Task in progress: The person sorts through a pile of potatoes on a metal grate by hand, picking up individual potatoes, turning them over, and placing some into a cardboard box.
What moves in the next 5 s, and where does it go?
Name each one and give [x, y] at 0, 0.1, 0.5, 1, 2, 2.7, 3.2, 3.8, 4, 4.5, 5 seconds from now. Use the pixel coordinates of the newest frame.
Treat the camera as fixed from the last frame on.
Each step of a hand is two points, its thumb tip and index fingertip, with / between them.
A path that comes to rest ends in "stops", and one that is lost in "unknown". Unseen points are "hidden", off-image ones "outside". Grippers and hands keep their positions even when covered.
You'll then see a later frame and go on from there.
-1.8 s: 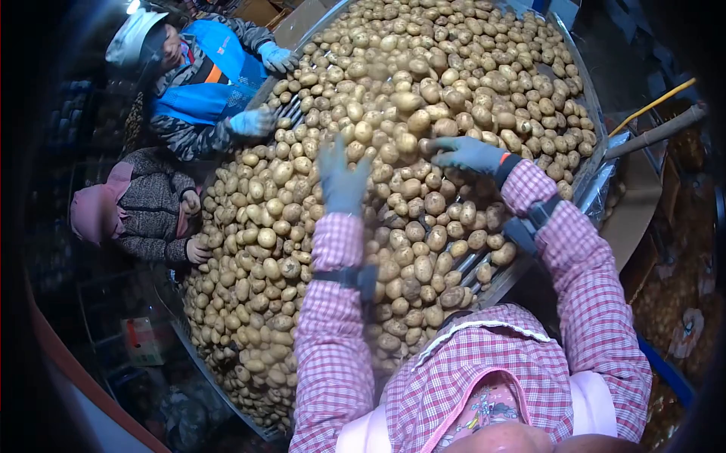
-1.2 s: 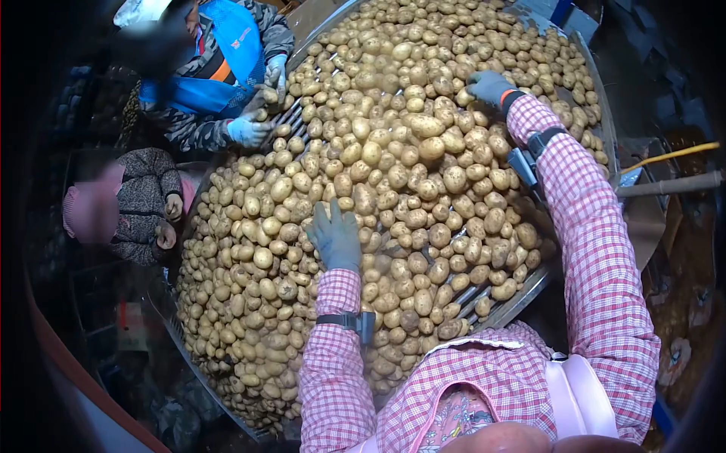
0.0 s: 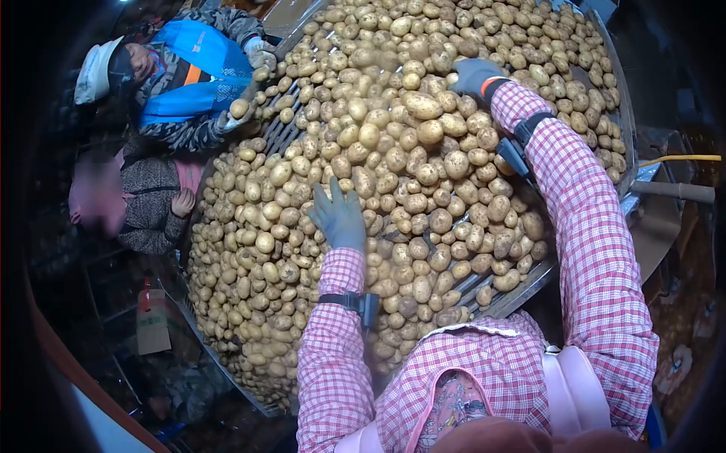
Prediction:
pale oval potato: [453, 79] [452, 80] [472, 62] [476, 75] [482, 107] [608, 288] hidden hidden hidden hidden hidden
pale oval potato: [441, 62] [441, 62] [441, 62] [443, 71] [446, 94] [615, 260] hidden hidden hidden hidden hidden
tan oval potato: hidden hidden hidden hidden hidden hidden hidden hidden [281, 169] [401, 250] [399, 284]
left hand: [351, 193]/[330, 179] [352, 194]/[331, 181] [351, 195]/[331, 180] [350, 196]/[329, 182] [351, 197]/[330, 181] [356, 201]/[335, 195] [437, 257]/[418, 223] [307, 204]/[296, 194] [288, 170]/[277, 163] [305, 227]/[300, 216] [311, 258]/[301, 242]
right hand: [452, 88]/[457, 70] [452, 89]/[458, 74] [475, 49]/[456, 46] [403, 69]/[405, 61] [449, 75]/[434, 86] [623, 266]/[614, 254] [504, 213]/[493, 193] [435, 247]/[426, 243] [427, 238]/[417, 237] [403, 224]/[387, 238] [391, 258]/[382, 267]

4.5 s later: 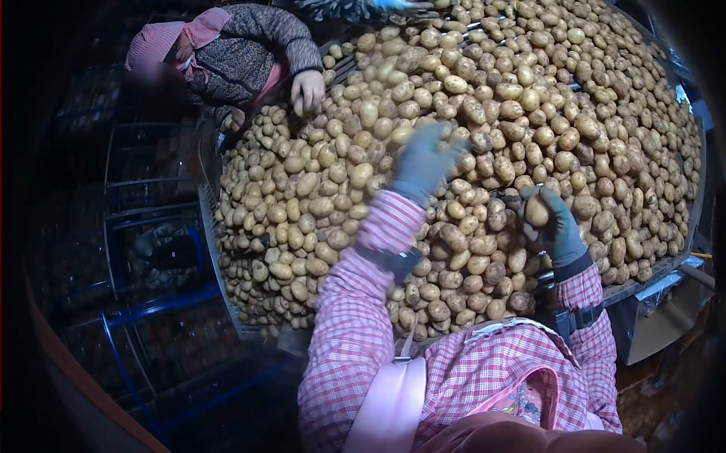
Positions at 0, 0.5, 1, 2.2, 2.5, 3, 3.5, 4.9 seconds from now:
tan oval potato: [537, 211] [532, 240] [541, 265] [576, 352] [628, 385] hidden hidden hidden
large yellow potato: hidden hidden [385, 108] [591, 321] [650, 371] hidden hidden hidden
yellow potato: hidden hidden hidden hidden hidden hidden [449, 228] [558, 351]
left hand: [459, 141]/[450, 130] [437, 177]/[432, 156] [389, 99]/[385, 96] [567, 292]/[579, 281] [541, 301]/[538, 303] [440, 251]/[443, 241] [441, 236]/[436, 219] [558, 331]/[574, 318]
right hand: [552, 187]/[527, 194] [541, 211]/[520, 217] [544, 239]/[527, 229] [593, 334]/[595, 311] [646, 379]/[650, 371] [651, 292]/[655, 272] [470, 226]/[454, 230] [574, 325]/[555, 315]

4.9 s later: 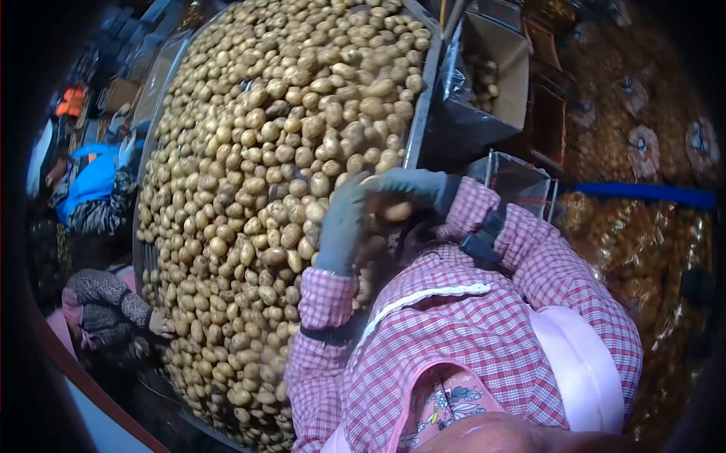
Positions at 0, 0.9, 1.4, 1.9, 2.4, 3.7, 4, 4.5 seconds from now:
dark-spotted potato: hidden hidden [283, 344] [326, 316] [377, 261] hidden hidden hidden
pale round potato: hidden hidden hidden [265, 363] [343, 255] hidden hidden hidden
oblong yellow potato: hidden hidden hidden hidden hidden [244, 356] [275, 335] [284, 325]
left hand: [373, 203]/[372, 180] [247, 363]/[246, 354] [290, 343]/[276, 337] [288, 359]/[268, 358] [334, 269]/[313, 251] [250, 352]/[234, 356] [246, 391]/[236, 395] [253, 383]/[239, 387]
right hand: [365, 184]/[352, 201] [301, 235]/[294, 233] [314, 329]/[302, 315] [321, 321]/[309, 326] [344, 241]/[347, 258] [253, 325]/[258, 318] [257, 327]/[264, 332] [277, 329]/[268, 330]

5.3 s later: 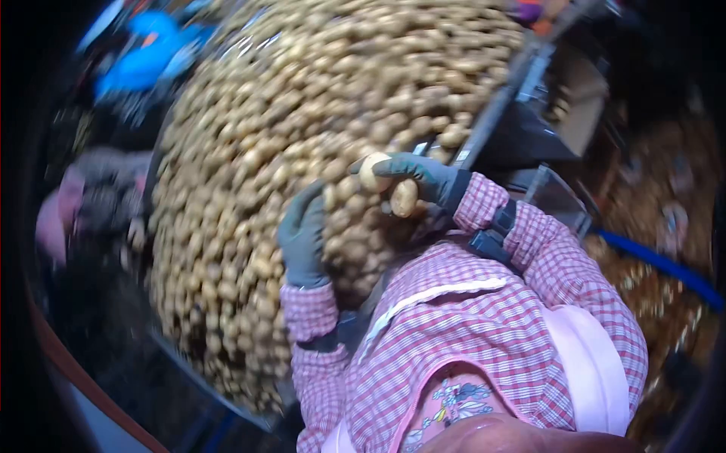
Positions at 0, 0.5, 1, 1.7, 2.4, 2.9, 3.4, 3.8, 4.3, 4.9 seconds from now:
oblong yellow potato: [404, 198] [608, 166] hidden hidden hidden hidden hidden hidden hidden hidden
pale round potato: [375, 172] [619, 148] hidden hidden hidden hidden hidden hidden hidden hidden
speckled tan potato: hidden hidden hidden hidden [289, 267] [333, 242] [539, 139] hidden hidden hidden
yellow potato: hidden hidden hidden hidden [223, 291] [309, 240] [535, 115] hidden hidden hidden
left hand: [318, 200]/[318, 187] [368, 151]/[369, 140] [314, 268]/[310, 255] [255, 319]/[239, 318] [231, 284]/[216, 289] [298, 233]/[297, 217] [323, 208]/[333, 196] [387, 197]/[392, 194] [289, 309]/[275, 303] [263, 338]/[249, 358]
right hand: [377, 166]/[364, 175] [618, 144]/[622, 140] [337, 166]/[327, 168] [263, 279]/[259, 273] [280, 274]/[277, 275] [311, 237]/[294, 232] [545, 108]/[524, 110] [592, 91]/[584, 85] [336, 280]/[323, 275] [304, 357]/[295, 335]

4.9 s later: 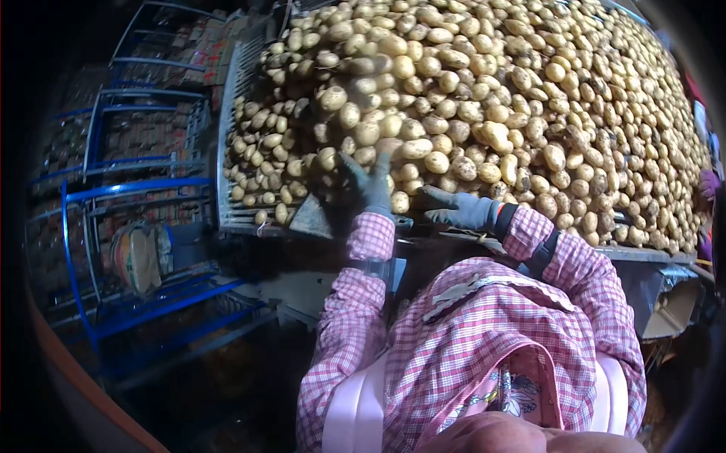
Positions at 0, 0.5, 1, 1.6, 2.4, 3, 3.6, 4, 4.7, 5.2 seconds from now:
left hand: [385, 157]/[338, 153] [409, 131]/[380, 148] [511, 76]/[477, 79] [620, 61]/[585, 52] [530, 214]/[512, 165] [594, 139]/[593, 102] [521, 102]/[509, 94] [563, 163]/[564, 151] [521, 132]/[520, 120] [534, 162]/[534, 147]
right hand: [429, 217]/[427, 190] [451, 196]/[444, 175] [536, 134]/[528, 127] [616, 107]/[605, 98] [595, 224]/[573, 211] [635, 141]/[624, 136] [603, 168]/[593, 164] [607, 180]/[600, 175] [615, 189]/[605, 184] [618, 198]/[608, 194]

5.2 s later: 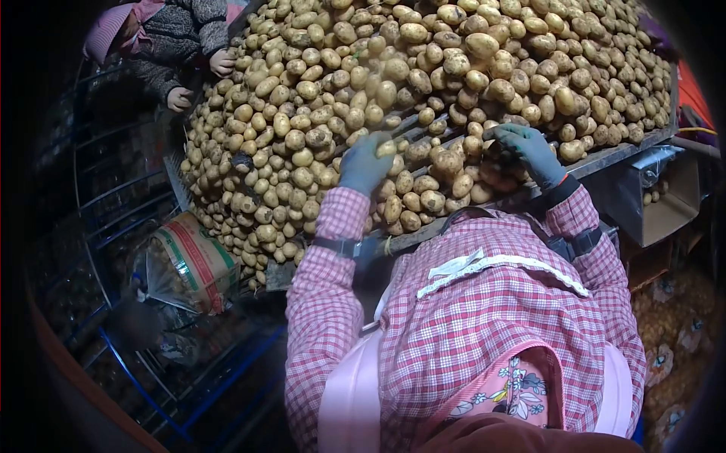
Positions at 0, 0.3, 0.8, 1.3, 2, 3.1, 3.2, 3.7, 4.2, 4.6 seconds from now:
small yellow potato: [386, 149] [350, 189] hidden hidden hidden hidden hidden hidden hidden hidden
tan round potato: hidden hidden hidden hidden [312, 133] [456, 172] [455, 166] [541, 169] hidden hidden
yellow oval potato: hidden hidden hidden hidden hidden [278, 84] [291, 78] [531, 131] hidden hidden
round yellow potato: hidden hidden hidden hidden hidden hidden hidden hidden [490, 45] [402, 51]
left hand: [389, 156]/[385, 139] [353, 188]/[355, 184] [258, 234]/[257, 235] [287, 199]/[283, 194] [329, 148]/[308, 140] [289, 83]/[277, 79] [284, 74]/[287, 64] [436, 110]/[452, 96] [493, 49]/[484, 33] [383, 34]/[403, 29]
right hand: [501, 135]/[490, 135] [490, 136]/[479, 139] [448, 139]/[438, 141] [429, 158]/[424, 156] [413, 156]/[408, 156] [440, 149]/[426, 147] [437, 132]/[421, 137] [548, 122]/[525, 123] [677, 155]/[676, 139] [559, 94]/[562, 83]

